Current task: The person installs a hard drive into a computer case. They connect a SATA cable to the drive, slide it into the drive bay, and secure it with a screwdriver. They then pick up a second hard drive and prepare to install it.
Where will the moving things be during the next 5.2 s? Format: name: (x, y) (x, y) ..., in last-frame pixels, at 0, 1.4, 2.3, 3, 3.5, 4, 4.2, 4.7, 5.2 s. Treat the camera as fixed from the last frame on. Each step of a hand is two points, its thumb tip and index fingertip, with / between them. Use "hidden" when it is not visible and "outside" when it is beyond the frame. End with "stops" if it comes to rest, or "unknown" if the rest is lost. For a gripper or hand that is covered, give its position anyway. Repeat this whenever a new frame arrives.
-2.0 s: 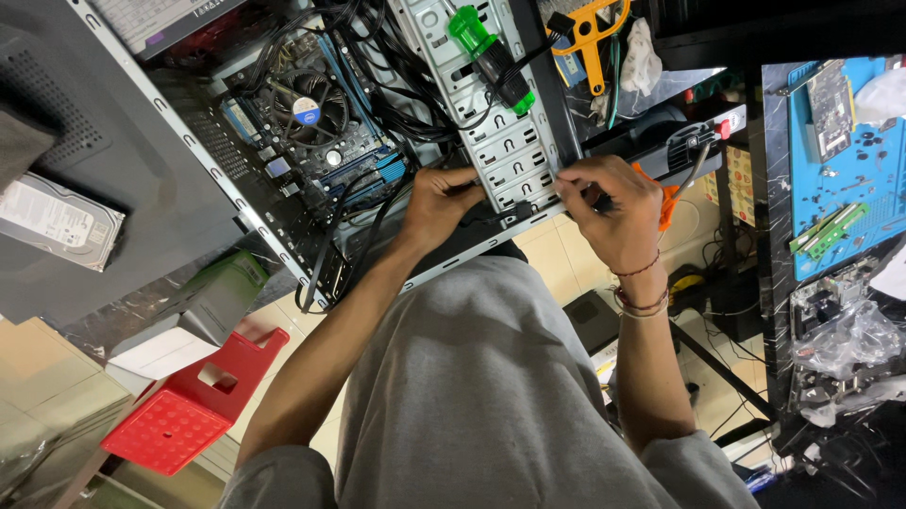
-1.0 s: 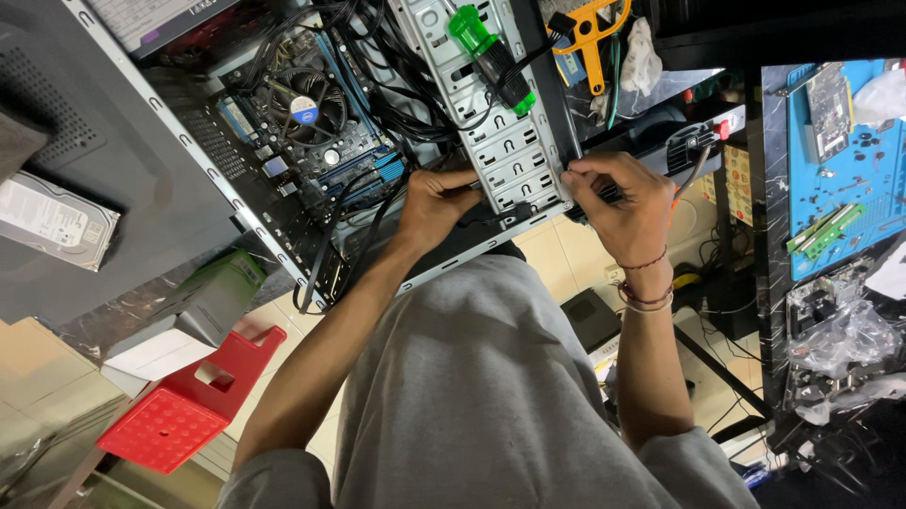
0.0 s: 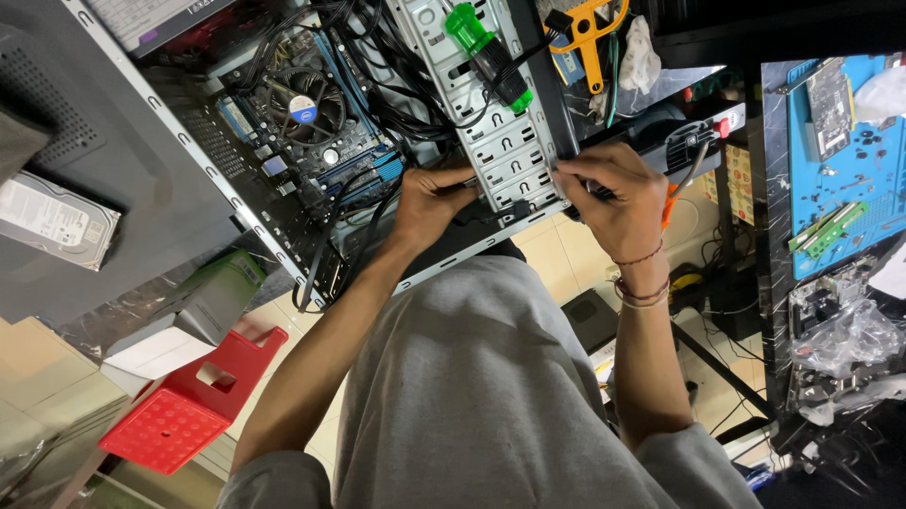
right hand: (560, 167)/(559, 162) (547, 143)/(546, 157) (555, 155)/(547, 154) (536, 152)/(532, 152) (534, 159)/(529, 145) (534, 158)/(533, 155) (533, 155)/(533, 156) (546, 159)/(543, 157) (576, 187)/(578, 177)

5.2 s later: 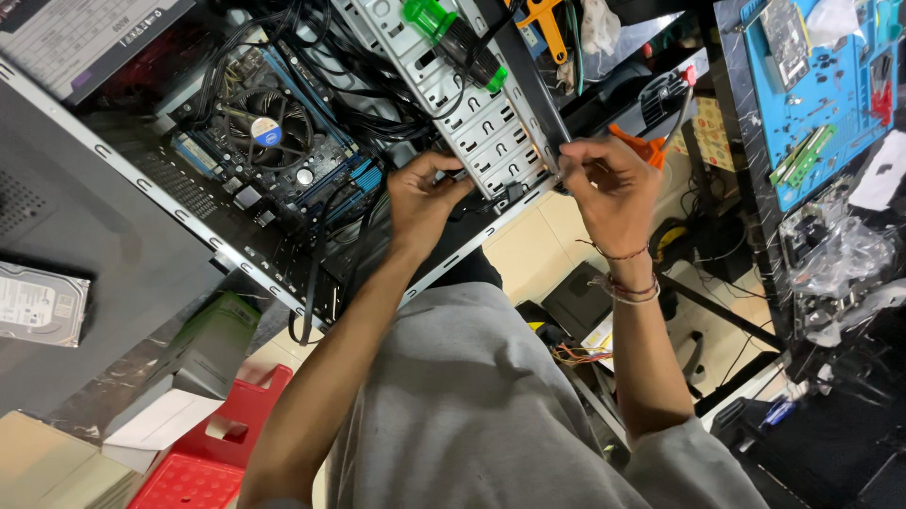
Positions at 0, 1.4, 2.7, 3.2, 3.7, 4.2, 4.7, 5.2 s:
left hand: (480, 185)/(469, 167) (461, 165)/(466, 145) (468, 164)/(463, 141) (468, 170)/(463, 124) (472, 174)/(469, 134) (471, 172)/(468, 140) (474, 176)/(467, 132) (472, 184)/(465, 130)
right hand: (567, 160)/(568, 150) (555, 185)/(558, 175) (556, 166)/(559, 159) (552, 151)/(556, 142) (543, 139)/(546, 134) (543, 133)/(546, 131) (531, 138)/(532, 137) (529, 134)/(518, 129)

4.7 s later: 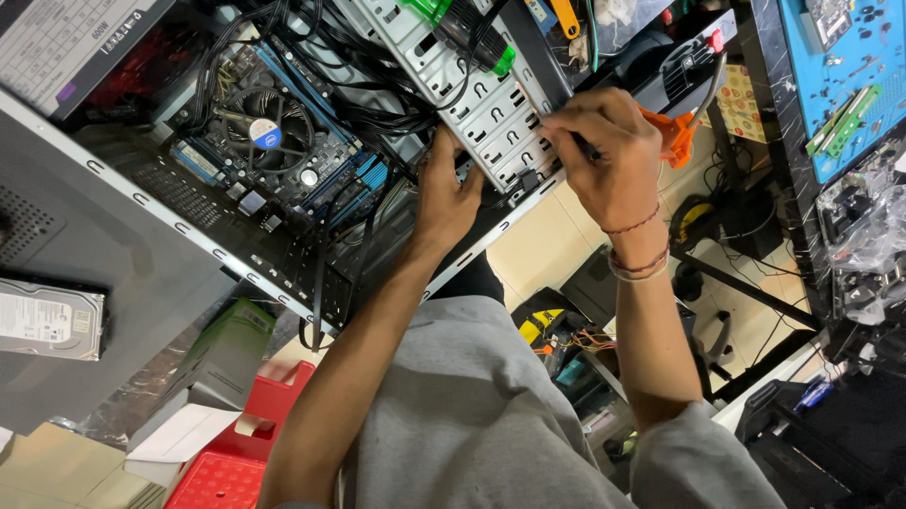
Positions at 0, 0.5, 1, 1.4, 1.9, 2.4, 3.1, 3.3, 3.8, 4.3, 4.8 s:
right hand: (543, 124)/(544, 123) (541, 119)/(528, 114) (559, 112)/(548, 114) (560, 114)/(550, 116) (550, 120)/(547, 126) stops

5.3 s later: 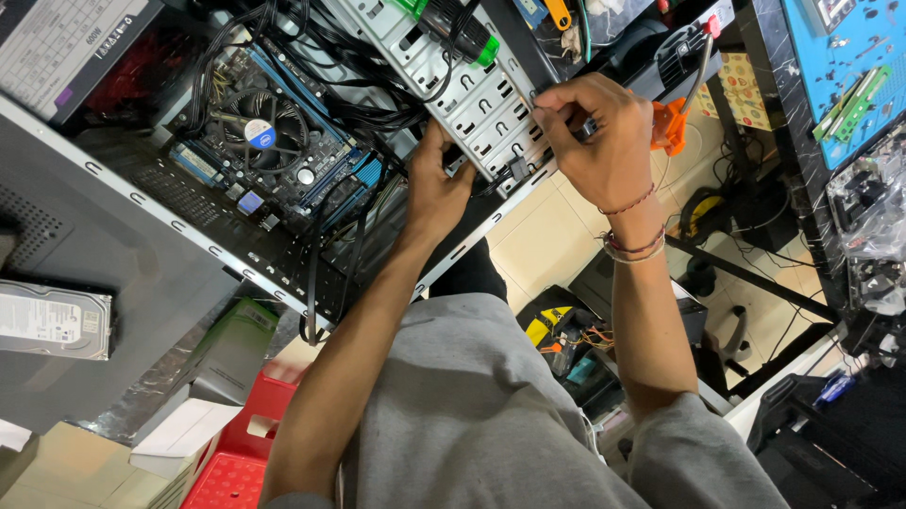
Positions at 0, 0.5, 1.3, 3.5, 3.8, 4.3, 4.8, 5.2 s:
green and black screwdriver: (442, 16) (442, 16) hidden hidden (701, 76) (684, 127) (668, 122) (664, 119)
right hand: (543, 109)/(540, 115) (541, 108)/(541, 113) (524, 108)/(512, 108) outside (670, 99)/(701, 49) (661, 128)/(684, 112) (647, 125)/(673, 115) (646, 125)/(671, 111)

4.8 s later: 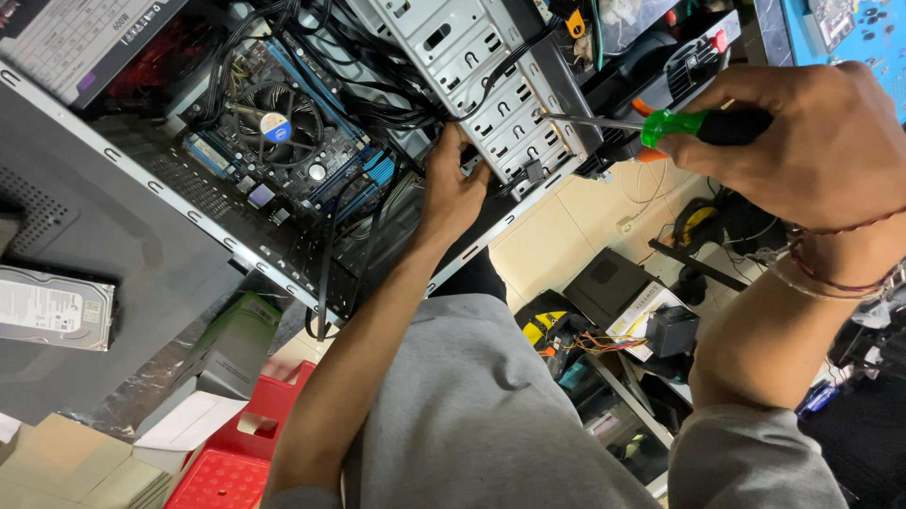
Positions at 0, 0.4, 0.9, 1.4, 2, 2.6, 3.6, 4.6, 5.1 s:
green and black screwdriver: (685, 129) (682, 126) (674, 123) (659, 115) (656, 110) (628, 101) (595, 126) (591, 119) (604, 118)
left hand: (491, 167)/(486, 134) (490, 165)/(487, 129) (492, 166)/(487, 131) (492, 166)/(485, 129) (491, 165)/(486, 128) (486, 168)/(480, 116) (488, 169)/(485, 135) (490, 169)/(487, 128) (487, 171)/(486, 137)
right hand: (667, 131)/(693, 122) (666, 130)/(691, 118) (657, 136)/(691, 116) (645, 140)/(684, 97) (665, 145)/(681, 77) (623, 115)/(704, 120) (587, 183)/(623, 51) (591, 117)/(723, 129) (562, 148)/(703, 94)

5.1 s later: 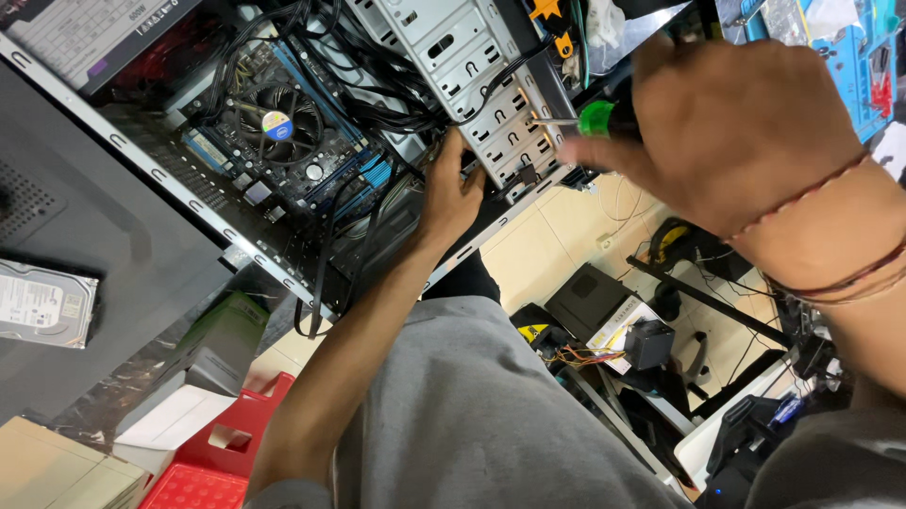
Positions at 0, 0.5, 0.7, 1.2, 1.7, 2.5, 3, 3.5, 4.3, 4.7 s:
green and black screwdriver: (602, 120) (593, 124) (592, 115) (596, 129) (596, 131) (595, 125) (593, 122) (613, 117) (602, 134) (592, 136)
left hand: (484, 173)/(485, 141) (484, 172)/(484, 139) (482, 173)/(483, 137) (485, 173)/(486, 134) (486, 172)/(483, 141) (487, 171)/(482, 118) (486, 174)/(484, 118) (483, 173)/(491, 135) (485, 177)/(495, 149) (486, 176)/(496, 146)
right hand: (563, 146)/(691, 101) (638, 163)/(627, 73) (575, 117)/(661, 63) (660, 156)/(627, 99) (598, 127)/(686, 137) (582, 131)/(703, 135) (591, 155)/(666, 72) (630, 148)/(695, 45) (617, 178)/(660, 78) (590, 127)/(681, 156)

